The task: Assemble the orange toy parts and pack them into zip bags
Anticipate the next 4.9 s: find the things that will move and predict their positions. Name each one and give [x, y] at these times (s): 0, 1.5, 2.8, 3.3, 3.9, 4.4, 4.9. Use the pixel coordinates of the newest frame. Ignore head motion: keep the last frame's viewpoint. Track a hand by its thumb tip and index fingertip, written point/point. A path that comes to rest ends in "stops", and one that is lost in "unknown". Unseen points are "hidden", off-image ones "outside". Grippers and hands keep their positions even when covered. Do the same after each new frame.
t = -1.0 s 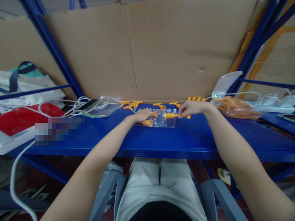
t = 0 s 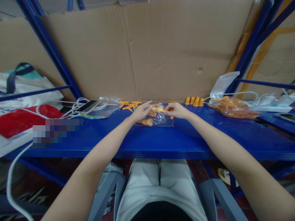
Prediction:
orange toy gun part: [160, 110] [158, 108] [158, 113] [158, 115] stops
left hand: [152, 106]/[155, 107] [148, 106]/[145, 104] [150, 108]/[150, 110] [150, 109]/[152, 112] [151, 111]/[152, 110] [151, 111]/[150, 109] [152, 111]/[151, 108]
right hand: [164, 113]/[166, 113] [163, 111]/[163, 111] [164, 114]/[162, 114] [166, 117]/[158, 115] [160, 122]/[161, 118] [160, 124]/[164, 121] [161, 120]/[165, 123]

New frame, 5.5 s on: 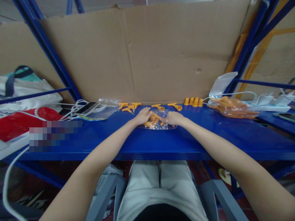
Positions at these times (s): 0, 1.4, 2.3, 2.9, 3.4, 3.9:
right hand: [159, 118]/[167, 123] [162, 114]/[163, 114] [161, 117]/[161, 111] [161, 118]/[161, 115] [162, 119]/[161, 116] [172, 104]/[170, 105]

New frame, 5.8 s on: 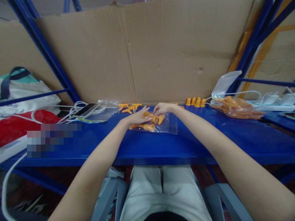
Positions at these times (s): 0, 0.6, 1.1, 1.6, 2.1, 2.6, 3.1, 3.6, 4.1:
clear zip bag with colorful header: [155, 123] [159, 118] [157, 117] [153, 116] stops
orange toy gun part: [158, 119] [161, 115] [158, 114] [154, 114] [154, 113] [154, 114] hidden hidden hidden
orange toy gun part: hidden [167, 108] [166, 108] [166, 111] [167, 111] [176, 97] [169, 115] [163, 115] [161, 117]
left hand: [151, 119]/[149, 108] [151, 114]/[153, 110] [150, 117]/[150, 112] [145, 117]/[147, 112] [145, 117]/[146, 112] [145, 117]/[146, 111] [146, 116]/[148, 111] [148, 116]/[149, 110] [149, 116]/[151, 111]
right hand: [156, 115]/[153, 115] [171, 103]/[167, 103] [172, 109]/[167, 107] [173, 108]/[165, 105] [170, 111]/[161, 110] [175, 100]/[171, 96] [170, 118]/[171, 117] [168, 117]/[171, 117] [162, 120]/[169, 121]

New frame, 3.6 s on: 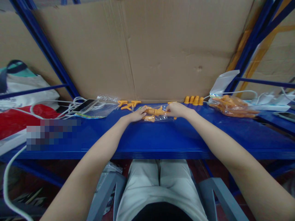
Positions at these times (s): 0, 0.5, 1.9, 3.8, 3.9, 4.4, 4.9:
orange toy gun part: [161, 112] [159, 114] [155, 116] hidden hidden hidden hidden
orange toy gun part: [173, 103] [173, 103] [173, 103] [178, 108] [178, 110] [184, 112] [183, 110]
left hand: [146, 113]/[148, 108] [148, 113]/[149, 108] [139, 110]/[139, 112] stops
right hand: [166, 114]/[169, 115] [160, 117]/[167, 119] [161, 115]/[167, 119] [178, 110]/[174, 109] [178, 110]/[174, 108] [178, 110]/[181, 108] [185, 111]/[184, 109]

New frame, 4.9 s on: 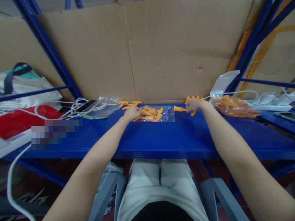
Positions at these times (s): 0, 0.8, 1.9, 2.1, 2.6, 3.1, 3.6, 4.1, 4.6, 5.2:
orange toy gun part: [183, 110] [174, 113] [162, 117] [161, 117] hidden hidden hidden hidden hidden hidden
left hand: [138, 112]/[140, 113] [138, 112]/[140, 113] [147, 110]/[145, 112] [149, 109]/[146, 113] [150, 110]/[146, 113] [147, 107]/[144, 113] [152, 110]/[152, 112] [152, 109]/[153, 110] [144, 104]/[147, 107] [144, 109]/[146, 110]
right hand: [185, 111]/[184, 110] [178, 114]/[178, 115] [160, 117]/[161, 118] [160, 117]/[161, 118] [165, 114]/[166, 116] [163, 112]/[168, 115] [160, 110]/[165, 114] [159, 112]/[160, 115] [157, 114]/[159, 118] [160, 113]/[164, 119]

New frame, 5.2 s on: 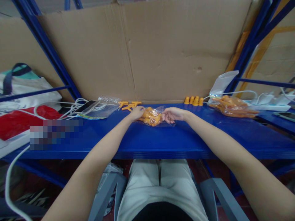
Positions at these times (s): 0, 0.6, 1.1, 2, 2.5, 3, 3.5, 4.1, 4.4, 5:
clear zip bag with colorful header: [153, 116] [152, 115] [156, 118] [158, 121] [159, 120] [160, 119] [160, 122] stops
left hand: [144, 109]/[146, 110] [144, 109]/[146, 109] [152, 109]/[152, 111] [149, 113]/[150, 114] [152, 112]/[150, 115] unknown
right hand: [160, 113]/[163, 119] [162, 115]/[164, 115] [170, 105]/[172, 105] [170, 111]/[173, 113] [168, 112]/[171, 113] [170, 110]/[172, 113] [171, 110]/[172, 110] [171, 107]/[171, 107] [169, 107]/[168, 108] [168, 111]/[168, 109]

